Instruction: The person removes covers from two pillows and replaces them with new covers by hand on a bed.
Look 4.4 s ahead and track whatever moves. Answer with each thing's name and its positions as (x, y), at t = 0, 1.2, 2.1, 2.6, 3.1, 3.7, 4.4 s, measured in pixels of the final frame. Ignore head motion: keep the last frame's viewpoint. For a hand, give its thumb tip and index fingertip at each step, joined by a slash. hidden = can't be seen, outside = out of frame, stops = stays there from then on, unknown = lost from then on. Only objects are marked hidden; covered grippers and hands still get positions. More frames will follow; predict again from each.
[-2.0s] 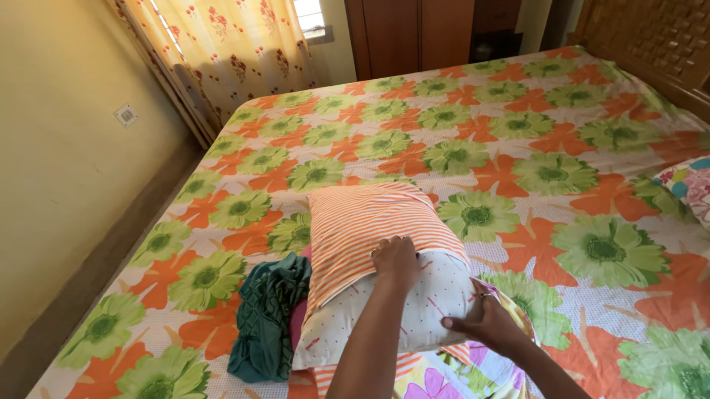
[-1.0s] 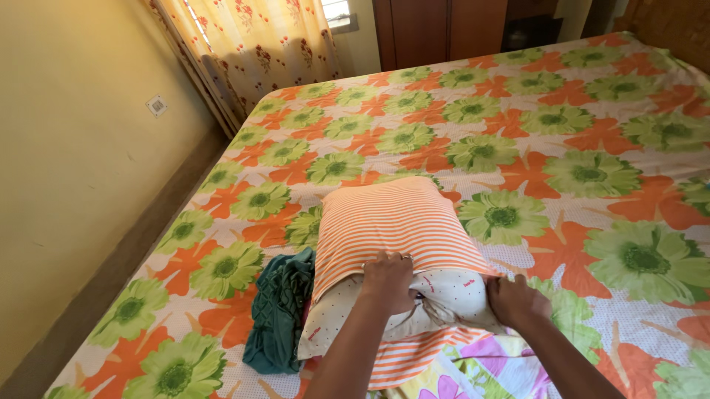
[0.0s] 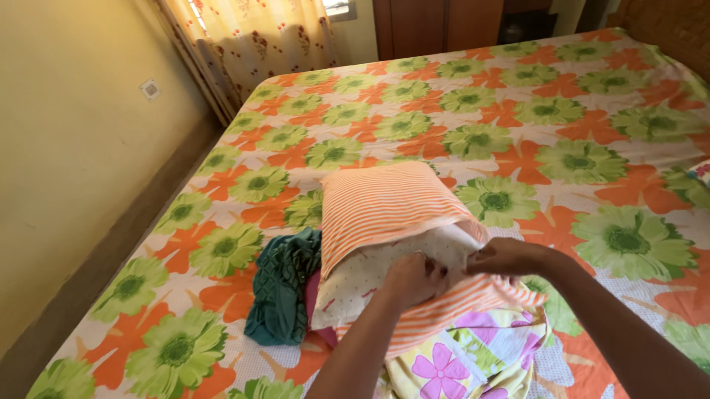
orange striped and flower-checked pillow cover: (390, 222) (401, 247) (403, 241) (399, 244) (395, 248) (395, 247) (392, 253)
white pillow with small red print: (383, 272) (397, 243) hidden hidden hidden hidden hidden
left hand: (443, 272)/(427, 278) (340, 267)/(338, 269) (337, 250)/(334, 253) (478, 248)/(460, 205) (479, 280)/(471, 248) (475, 283)/(469, 243) (474, 263)/(466, 245)
right hand: (470, 270)/(474, 274) (466, 236)/(469, 243) (468, 235)/(472, 237) (497, 261)/(491, 255) (491, 265)/(487, 269) (491, 277)/(488, 274) (499, 276)/(497, 277)

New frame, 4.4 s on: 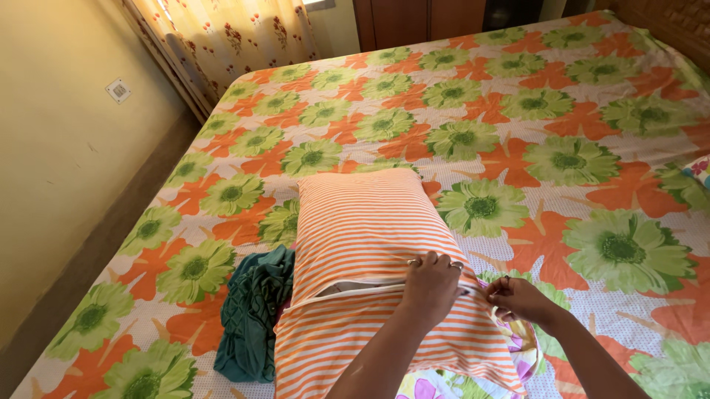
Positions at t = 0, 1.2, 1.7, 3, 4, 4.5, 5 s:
orange striped and flower-checked pillow cover: (375, 277) (382, 273) (386, 271) (384, 272) (368, 221) (337, 252) (351, 277)
left hand: (463, 292)/(454, 271) (389, 331)/(391, 315) (391, 294)/(382, 285) (320, 280)/(303, 291) (309, 239)/(355, 264) (208, 290)/(215, 317) (348, 296)/(313, 242)
right hand: (492, 298)/(489, 298) (455, 311)/(456, 307) (429, 290)/(437, 287) (469, 279)/(495, 277) (383, 210)/(368, 194) (409, 332)/(388, 315) (391, 330)/(384, 257)

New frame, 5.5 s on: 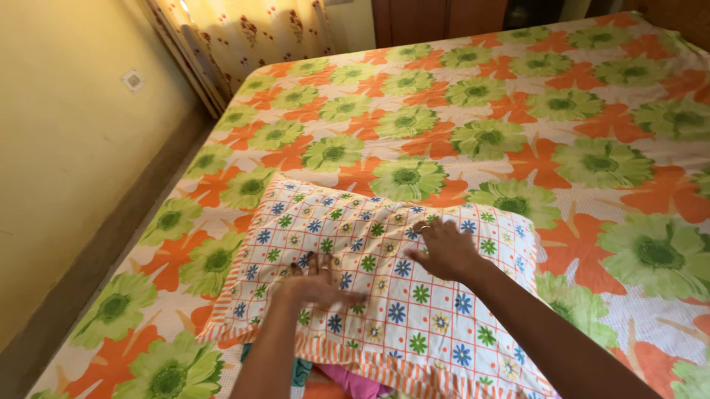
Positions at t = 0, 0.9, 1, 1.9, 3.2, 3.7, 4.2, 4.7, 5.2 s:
left hand: (360, 301)/(323, 257) (322, 261)/(293, 242) (321, 262)/(291, 242) (352, 224)/(329, 204) (327, 268)/(300, 250) (340, 276)/(315, 254) (328, 266)/(307, 245) (403, 270)/(392, 242) (403, 294)/(390, 260)
right hand: (405, 262)/(416, 231) (428, 314)/(445, 303) (429, 318)/(446, 307) (394, 244)/(403, 218) (443, 278)/(453, 243) (424, 249)/(443, 229) (519, 278)/(539, 288) (418, 295)/(432, 264) (426, 300)/(437, 266)

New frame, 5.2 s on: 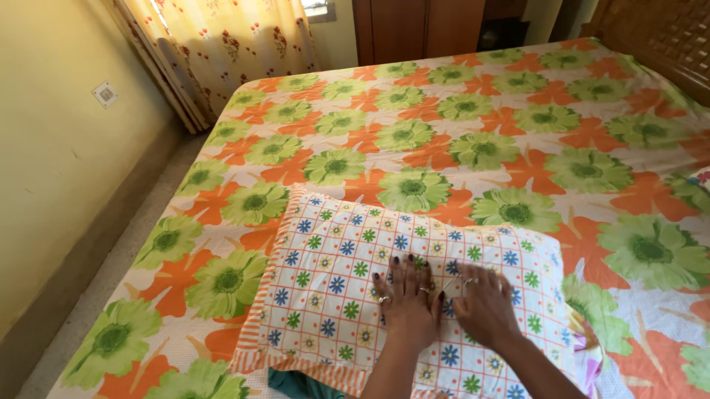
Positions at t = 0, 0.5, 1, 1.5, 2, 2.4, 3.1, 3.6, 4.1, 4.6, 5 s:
orange striped and flower-checked pillow cover: (410, 294) (415, 308) (418, 305) (412, 302) (413, 304) (402, 310) (415, 315) stops
left hand: (440, 294)/(424, 262) (379, 305)/(373, 277) (401, 293)/(395, 261) (389, 297)/(386, 274) (392, 287)/(395, 270) (380, 305)/(376, 297) (374, 286)/(366, 259) (372, 290)/(361, 261) (371, 296)/(363, 265) stops
right hand: (457, 300)/(464, 266) (425, 298)/(439, 258) (409, 302)/(414, 271) (423, 270)/(430, 248) (441, 287)/(439, 277) (423, 298)/(414, 289) (382, 279)/(390, 247) (458, 272)/(487, 254) (408, 306)/(418, 272) (462, 317)/(486, 287) (396, 314)/(408, 281)

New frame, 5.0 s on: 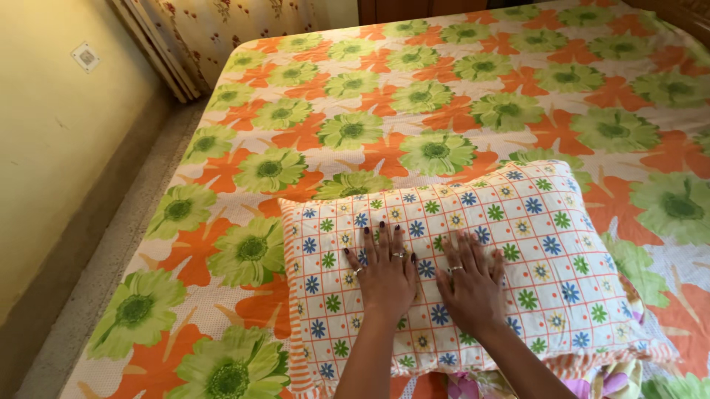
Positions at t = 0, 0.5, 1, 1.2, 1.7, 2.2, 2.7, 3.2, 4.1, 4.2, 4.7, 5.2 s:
left hand: (410, 257)/(395, 227) (451, 291)/(431, 257) (380, 295)/(359, 263) (376, 282)/(357, 256) (380, 305)/(367, 273) (409, 280)/(384, 251) (399, 279)/(369, 250) (321, 277)/(290, 269) (402, 277)/(380, 242) (401, 276)/(381, 242) (404, 278)/(380, 246) (395, 275)/(384, 246)
right hand: (437, 273)/(448, 239) (452, 265)/(462, 231) (447, 263)/(460, 230) (449, 263)/(461, 230) (447, 264)/(460, 231) (447, 262)/(460, 230) (444, 263)/(458, 231) (445, 265)/(458, 232) (441, 269)/(454, 234) (443, 268)/(456, 234) (411, 271)/(412, 238) (449, 246)/(438, 233)

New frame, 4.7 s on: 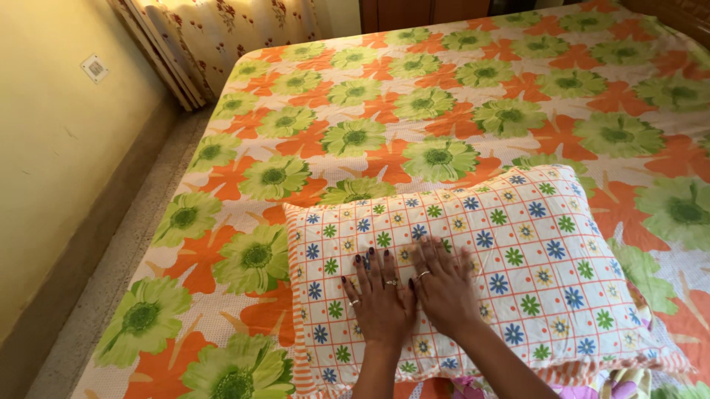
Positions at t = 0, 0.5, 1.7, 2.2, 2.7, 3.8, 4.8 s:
left hand: (408, 284)/(385, 253) (399, 281)/(389, 252) (400, 276)/(381, 245) (454, 251)/(432, 219) (433, 250)/(404, 221) (369, 242)/(368, 231) (414, 279)/(402, 247)
right hand: (416, 278)/(416, 245) (454, 253)/(443, 240) (464, 253)/(479, 221) (463, 255)/(478, 222) (461, 253)/(476, 220) (466, 252)/(480, 221) (418, 228)/(411, 211)

